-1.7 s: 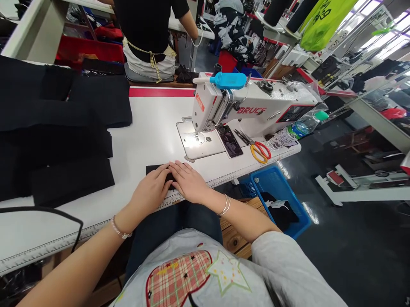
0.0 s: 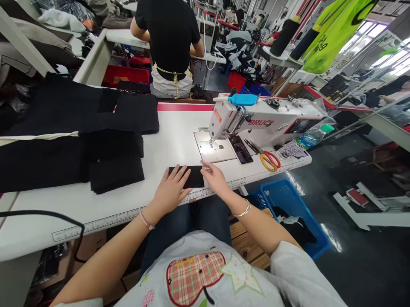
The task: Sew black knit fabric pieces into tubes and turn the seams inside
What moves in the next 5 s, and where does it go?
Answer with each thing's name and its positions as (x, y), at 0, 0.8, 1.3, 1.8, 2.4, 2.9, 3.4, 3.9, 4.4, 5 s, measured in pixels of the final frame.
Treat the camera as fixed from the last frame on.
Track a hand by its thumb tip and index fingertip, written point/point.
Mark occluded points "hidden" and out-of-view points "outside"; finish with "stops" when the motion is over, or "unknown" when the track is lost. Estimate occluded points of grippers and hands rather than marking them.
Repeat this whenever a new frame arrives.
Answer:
folded black knit cuff: (187, 177) (168, 179) (112, 166) (115, 167) stops
black knit fabric piece: (137, 111) (137, 111) (137, 111) (137, 111) (137, 111) (137, 111) (137, 111) (137, 112) (139, 107) (186, 182)
left hand: (190, 186)/(190, 170) (154, 188)/(149, 172) (85, 172)/(74, 165) (90, 174)/(85, 169) (90, 176)/(85, 172) (85, 177)/(81, 173) (124, 198)/(129, 194) (126, 199)/(131, 194) (125, 199)/(129, 195) (178, 177)/(181, 172)
right hand: (201, 170)/(200, 163) (173, 170)/(173, 168) (126, 158)/(128, 151) (130, 154)/(137, 153) (131, 156)/(134, 157) (135, 151)/(138, 153) (149, 127)/(147, 130) (150, 127)/(151, 132) (160, 112)/(156, 113) (208, 208)/(199, 209)

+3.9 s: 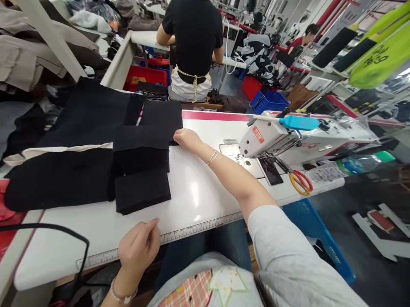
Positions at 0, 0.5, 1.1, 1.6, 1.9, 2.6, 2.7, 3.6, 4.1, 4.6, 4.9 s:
black knit fabric piece: (162, 120) (166, 116) (217, 208) (219, 217) (231, 219) (238, 207) (236, 209) (238, 208) (237, 209) (234, 210) (233, 210)
left hand: (153, 224)/(160, 222) (152, 225)/(158, 222) (211, 204)/(213, 197) (224, 185)/(219, 173) (237, 196)/(232, 198) (229, 203)/(222, 197) (228, 202)/(222, 197) (222, 202)/(219, 200) (224, 202)/(210, 201) (219, 201)/(203, 196) (216, 199)/(200, 197)
right hand: (176, 139)/(176, 144) (190, 125)/(185, 125) (242, 243)/(234, 245) (252, 248)/(248, 250) (253, 224)/(252, 225) (257, 197)/(255, 195) (255, 197)/(254, 195) (263, 200)/(261, 197) (262, 198)/(263, 198) (260, 198)/(263, 192) (260, 199)/(261, 195)

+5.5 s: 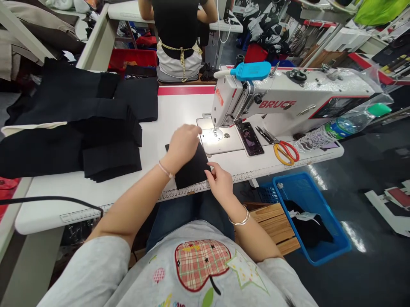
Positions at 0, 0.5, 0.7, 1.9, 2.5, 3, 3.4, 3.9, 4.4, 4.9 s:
left hand: (196, 141)/(200, 139) (206, 179)/(204, 177) (203, 179)/(204, 177) (199, 180)/(202, 176) (200, 180)/(204, 176) (201, 178)/(202, 177) (203, 180)/(201, 183) (202, 161)/(201, 155) (204, 163)/(203, 153) (204, 156)/(203, 149)
right hand: (207, 170)/(205, 165) (213, 179)/(211, 175) (213, 181)/(209, 177) (207, 186)/(203, 179) (207, 187)/(203, 179) (208, 178)/(203, 175) (207, 180)/(203, 179) (209, 182)/(204, 179) (252, 154)/(255, 150) (216, 169)/(212, 168)

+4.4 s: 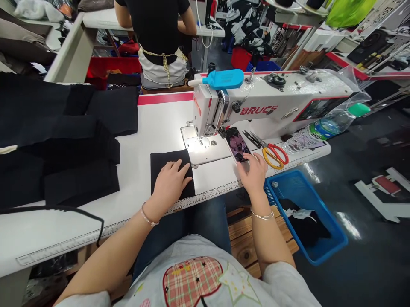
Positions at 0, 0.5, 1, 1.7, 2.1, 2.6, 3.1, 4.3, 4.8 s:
black knit fabric piece: (172, 175) (174, 171) (174, 172) (172, 174) (172, 174) (171, 176) (172, 176) (188, 171) (191, 171)
left hand: (189, 177)/(188, 165) (189, 169)/(188, 160) (190, 154)/(189, 146) (180, 148)/(177, 147) (181, 145)/(176, 152) (179, 146)/(174, 153) (177, 155)/(176, 150) (194, 147)/(194, 150) (198, 148)/(198, 150)
right hand: (239, 162)/(242, 158) (201, 183)/(197, 182) (191, 187)/(187, 184) (192, 187)/(187, 184) (192, 187)/(187, 184) (187, 192)/(187, 186) (187, 192)/(184, 187) (205, 185)/(198, 186) (207, 184)/(201, 182)

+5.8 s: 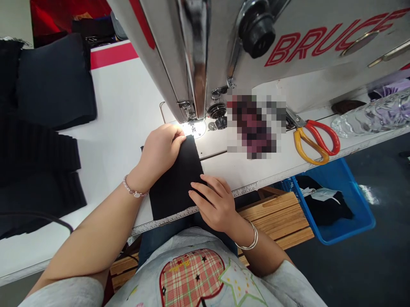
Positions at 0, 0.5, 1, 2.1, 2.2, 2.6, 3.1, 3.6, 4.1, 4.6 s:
left hand: (182, 137)/(183, 141) (183, 136)/(183, 141) (182, 135)/(188, 141) (196, 207)/(200, 188) (194, 204)/(200, 189) (194, 203)/(202, 190) (195, 206)/(204, 189) (194, 207)/(204, 189) (195, 209)/(206, 189) (210, 217)/(204, 188)
right hand: (198, 197)/(188, 194) (197, 198)/(188, 195) (197, 198)/(188, 193) (211, 208)/(204, 206) (208, 208)/(201, 206) (205, 210)/(198, 205) (206, 212)/(199, 206) (208, 212)/(200, 206) (208, 212)/(199, 205) (205, 216)/(198, 207)

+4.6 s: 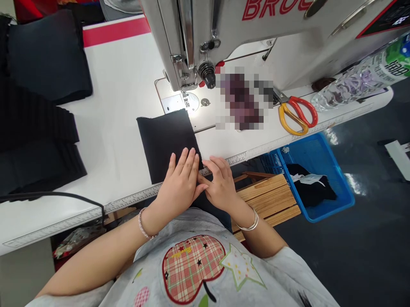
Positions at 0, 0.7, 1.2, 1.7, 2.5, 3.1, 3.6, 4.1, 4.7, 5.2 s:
black knit fabric piece: (169, 145) (171, 145) (171, 145) (172, 145) (171, 146) (179, 143) (175, 146) stops
left hand: (205, 182)/(199, 156) (199, 178)/(198, 150) (182, 148)/(193, 143) (181, 142)/(192, 137) (183, 140)/(191, 137) (193, 135)/(204, 130) (186, 134)/(195, 124) (176, 112)/(175, 116) (176, 111)/(177, 115) (179, 110)/(177, 117)
right hand: (200, 181)/(194, 174) (200, 176)/(193, 167) (200, 174)/(193, 168) (198, 175)/(193, 168) (200, 174)/(194, 166) (205, 173)/(198, 165) stops

